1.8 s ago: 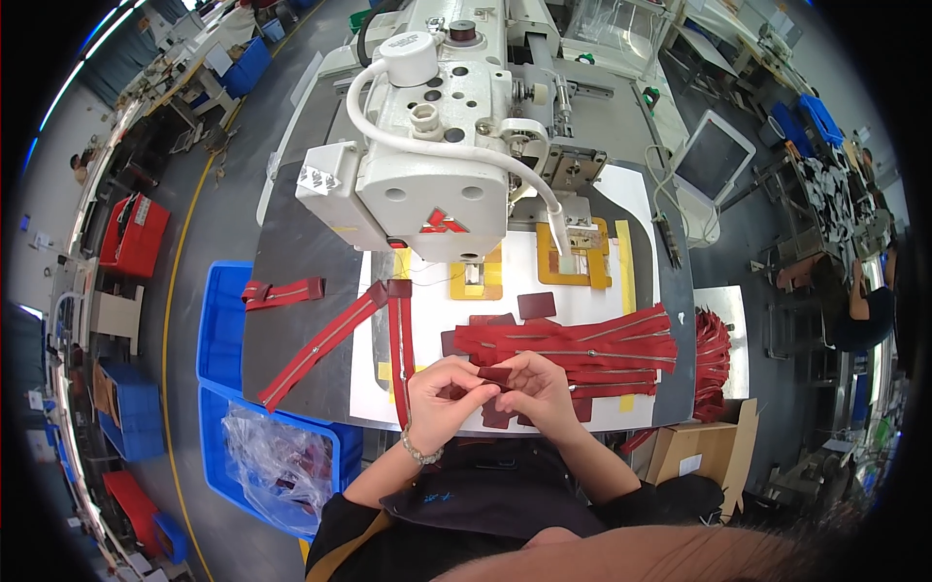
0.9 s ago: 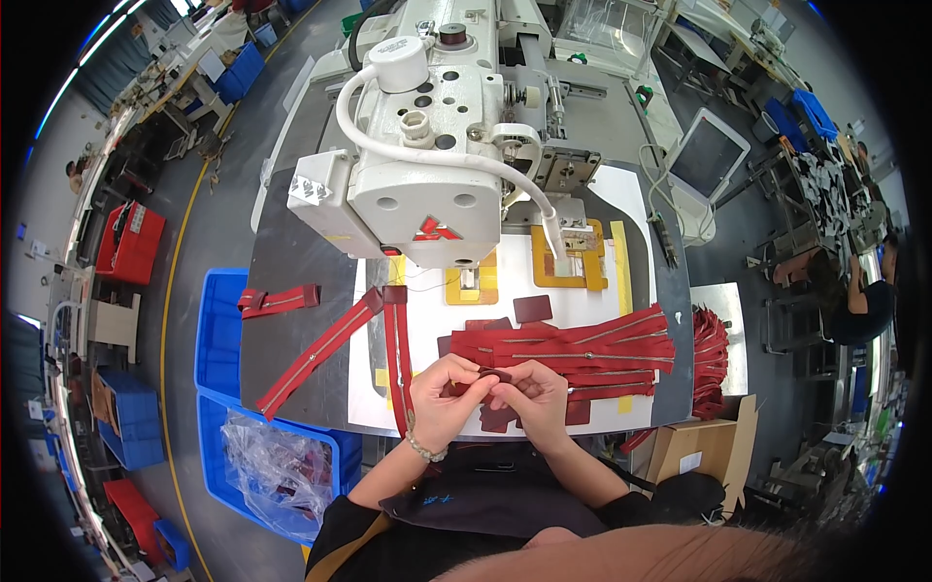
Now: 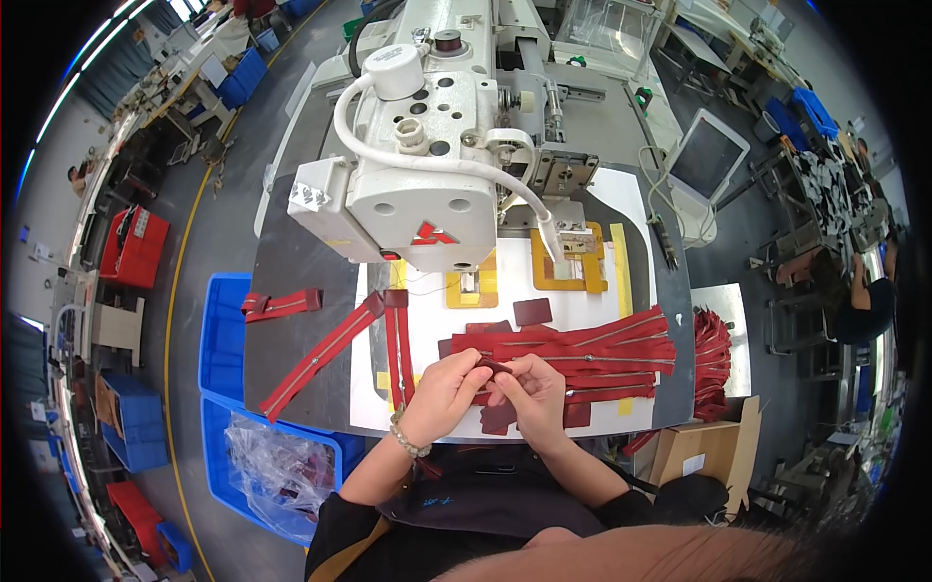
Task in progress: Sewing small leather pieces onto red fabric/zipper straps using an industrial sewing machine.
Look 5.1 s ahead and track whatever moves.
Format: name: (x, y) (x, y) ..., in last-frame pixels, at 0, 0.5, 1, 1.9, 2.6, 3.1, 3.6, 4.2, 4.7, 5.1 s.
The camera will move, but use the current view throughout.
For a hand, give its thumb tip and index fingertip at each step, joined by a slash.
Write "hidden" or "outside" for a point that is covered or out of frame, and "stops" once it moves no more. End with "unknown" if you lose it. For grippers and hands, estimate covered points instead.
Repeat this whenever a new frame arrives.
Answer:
small dark red leather piece: (491, 365) (491, 360) (491, 356) (479, 286) (473, 285) (473, 288) (473, 289) hidden hidden hidden
left hand: (488, 371)/(478, 375) (486, 366)/(477, 372) (486, 361)/(466, 372) (466, 327)/(462, 288) (431, 314)/(449, 294) (456, 315)/(465, 290) (455, 318)/(465, 293) (450, 324)/(454, 312) (449, 324)/(456, 305) (473, 362)/(484, 338)
right hand: (500, 377)/(498, 373) (499, 371)/(496, 368) (497, 366)/(494, 363) (481, 290)/(489, 299) (480, 282)/(487, 294) (476, 286)/(485, 295) (507, 308)/(487, 295) (509, 316)/(489, 301) (506, 315)/(486, 297) (607, 345)/(601, 330)

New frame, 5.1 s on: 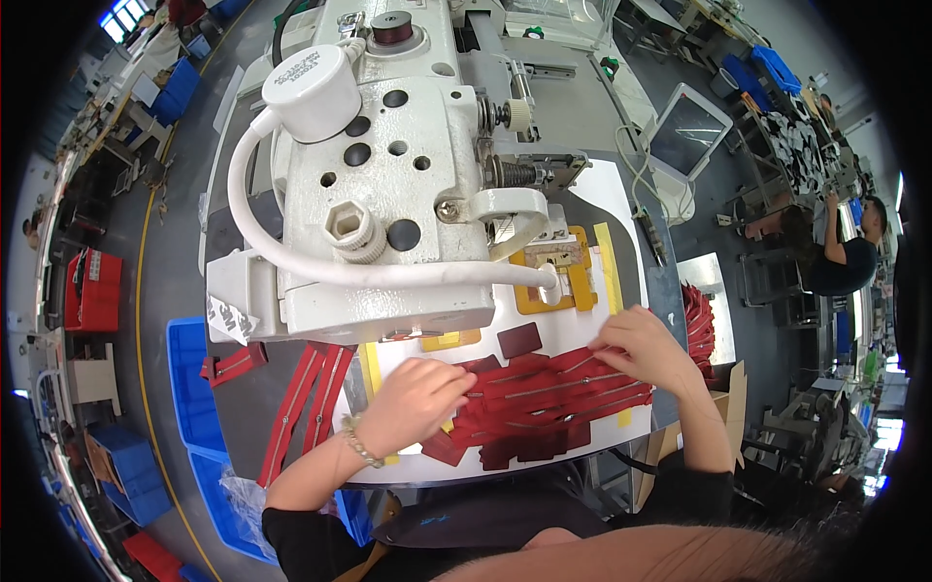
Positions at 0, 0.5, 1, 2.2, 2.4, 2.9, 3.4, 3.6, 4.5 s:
red zipper strap: (542, 370) (562, 384) (566, 378) (520, 303) (519, 300) (522, 307) (561, 299) (570, 298) hidden
left hand: (461, 401)/(470, 376) (503, 403)/(505, 390) (507, 404)/(506, 395) (487, 370)/(488, 330) (505, 382)/(494, 327) (504, 383)/(486, 321) (492, 405)/(503, 385) (496, 411)/(500, 382) (495, 409)/(485, 366)
right hand: (601, 359)/(594, 345) (618, 382)/(614, 374) (608, 384)/(609, 373) (581, 297)/(549, 292) (582, 289)/(554, 288) (582, 302)/(554, 289) (495, 287)/(484, 256) (518, 323)/(496, 311) (534, 334)/(511, 324)

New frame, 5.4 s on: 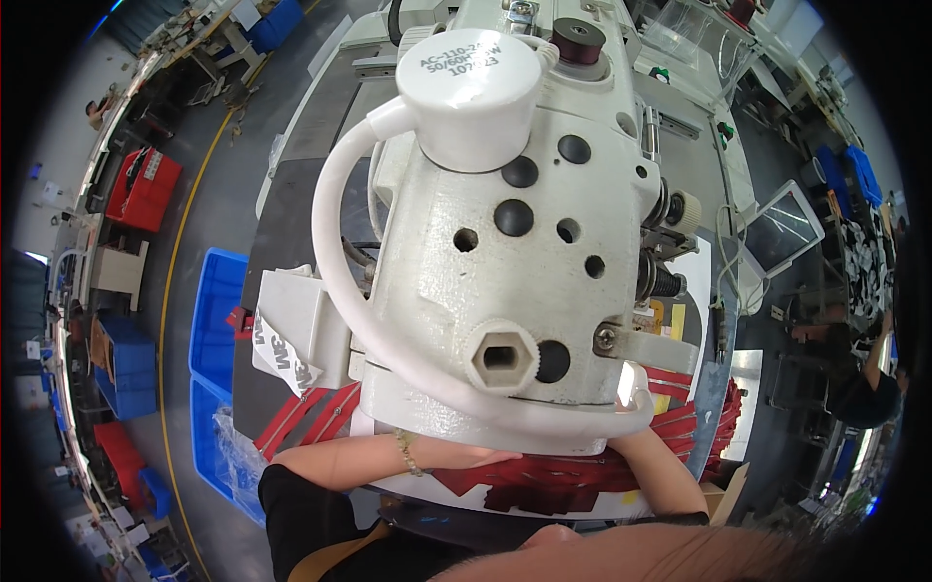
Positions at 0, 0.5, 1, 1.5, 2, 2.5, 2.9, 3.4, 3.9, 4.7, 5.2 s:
red zipper strap: (663, 381) (667, 383) (672, 386) (676, 389) (673, 386) (681, 388) (670, 385) (673, 384) (663, 383) (634, 374) (615, 369)
left hand: (506, 453)/(528, 417) (519, 457)/(531, 424) (514, 456)/(504, 427) (518, 456)/(520, 422) (526, 452)/(532, 410) (509, 428)/(504, 409) (474, 393)/(489, 367) (468, 384)/(493, 361) (476, 387)/(494, 366) (477, 383)/(493, 370) (478, 384)/(495, 362)
right hand: (568, 395)/(551, 374) (568, 397)/(555, 372) (566, 397)/(550, 375) (571, 396)/(558, 369) (554, 402)/(540, 382) (552, 398)/(542, 380) (548, 393)/(541, 380) (548, 391)/(536, 377) (544, 393)/(538, 378) (540, 388)/(532, 371) (539, 393)/(521, 372)

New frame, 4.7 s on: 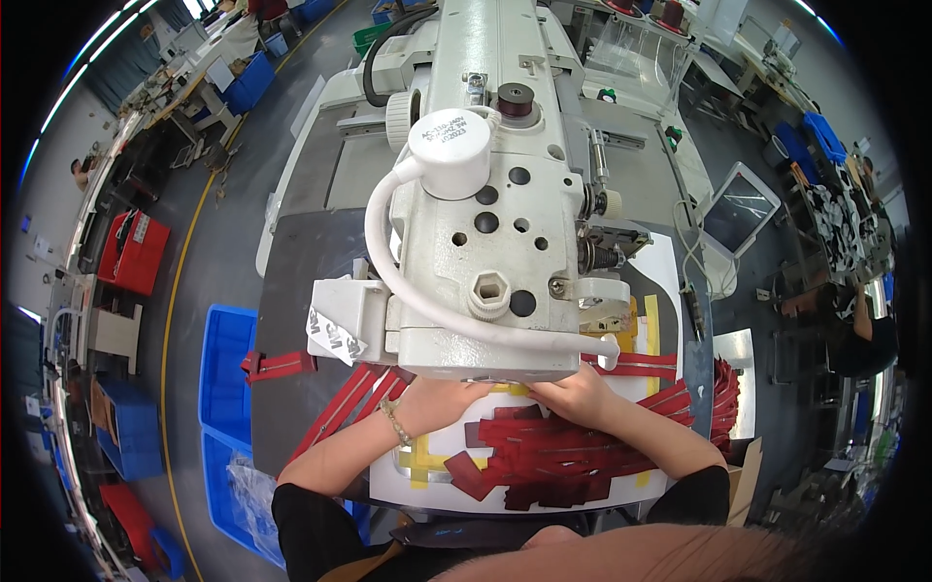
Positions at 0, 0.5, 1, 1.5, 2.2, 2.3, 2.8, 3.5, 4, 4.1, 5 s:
red zipper strap: (619, 362) (602, 365) (593, 372) stops
left hand: (480, 397)/(492, 383) (481, 397)/(493, 376) (481, 393)/(488, 370) (481, 390)/(491, 368) (480, 400)/(487, 384) (486, 404)/(488, 386) (480, 400)/(472, 370) (476, 395)/(478, 373) stops
right hand: (537, 391)/(527, 376) (537, 396)/(518, 378) (522, 393)/(513, 371) (521, 393)/(513, 372) (523, 403)/(517, 386) (524, 401)/(519, 384) stops

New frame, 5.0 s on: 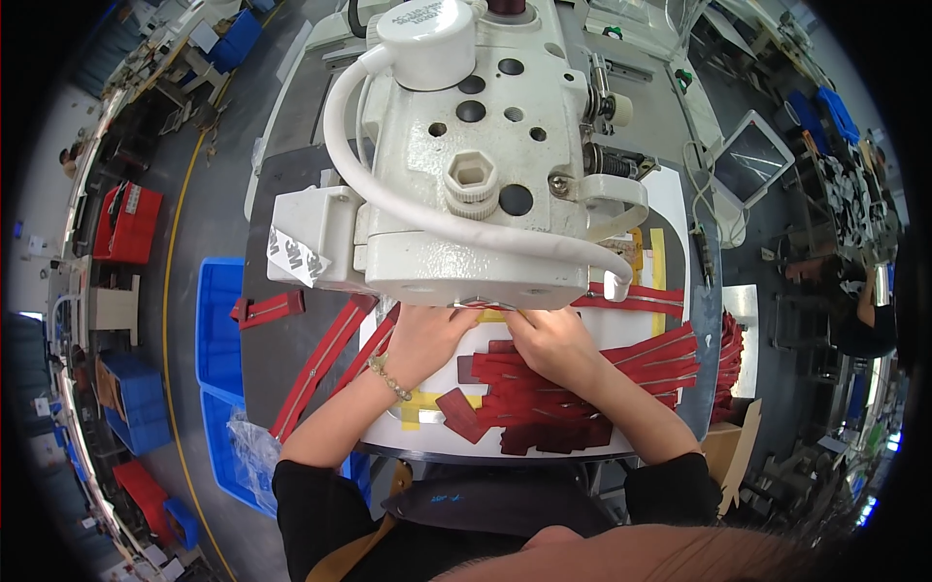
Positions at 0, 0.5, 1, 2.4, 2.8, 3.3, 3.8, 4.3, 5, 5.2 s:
small dark red leather piece: hidden hidden hidden (498, 298) (498, 298) (498, 298) (504, 295) (504, 297) (541, 312) (511, 360)
red zipper strap: (600, 295) (598, 297) (611, 290) (611, 290) (556, 304) (626, 304) (621, 307) (628, 310) (564, 335) (571, 351)
left hand: (469, 323)/(475, 309) (465, 322)/(475, 302) (464, 293)/(463, 262) (475, 332)/(450, 293) (480, 339)/(466, 282) (458, 300)/(458, 289) (465, 297)/(457, 297) (468, 300)/(458, 297) (475, 311)/(468, 308) (468, 319)/(467, 314)
right hand: (520, 332)/(513, 313) (521, 331)/(514, 312) (521, 313)/(516, 296) (529, 330)/(526, 320) (533, 257)/(542, 219) (545, 280)/(553, 259) (543, 291)/(549, 290) (511, 294)/(506, 269) (570, 335)/(570, 329) (541, 382)/(552, 384)

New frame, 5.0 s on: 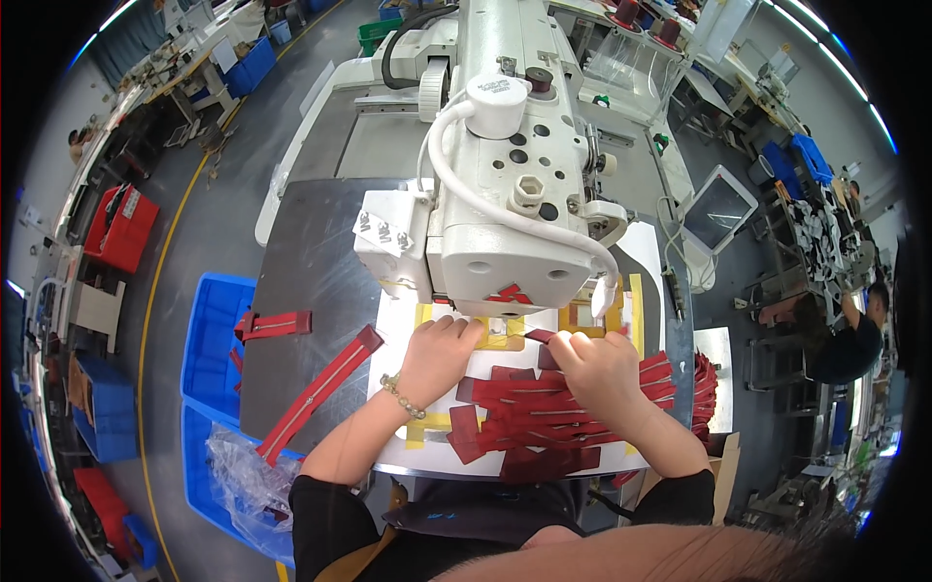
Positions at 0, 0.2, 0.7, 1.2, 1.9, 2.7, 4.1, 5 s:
small dark red leather piece: (537, 335) (518, 365) (477, 388) (474, 377) (410, 336) (415, 357) stops
red zipper strap: (561, 345) (572, 343) (456, 460) (462, 439) (403, 409) (384, 405) stops
red zipper strap with leather tab: (316, 394) (316, 394) (316, 394) (316, 394) (288, 427) (309, 399) stops
small dark red leather piece: (465, 434) (465, 434) (465, 434) (465, 434) (465, 434) (464, 433) (538, 451) (533, 431)
left hand: (475, 340)/(470, 338) (473, 342)/(472, 338) (455, 370)/(466, 386) (463, 360)/(435, 381) (408, 324)/(397, 330) (467, 445)/(462, 407) (523, 468)/(541, 457) (529, 431)/(517, 432)
right hand: (562, 355)/(562, 350) (542, 385)/(552, 385) (468, 462)/(441, 430) (471, 431)/(464, 388) (519, 483)/(489, 480) (518, 469)/(500, 458) (545, 434)/(549, 437) (543, 429)/(535, 425)

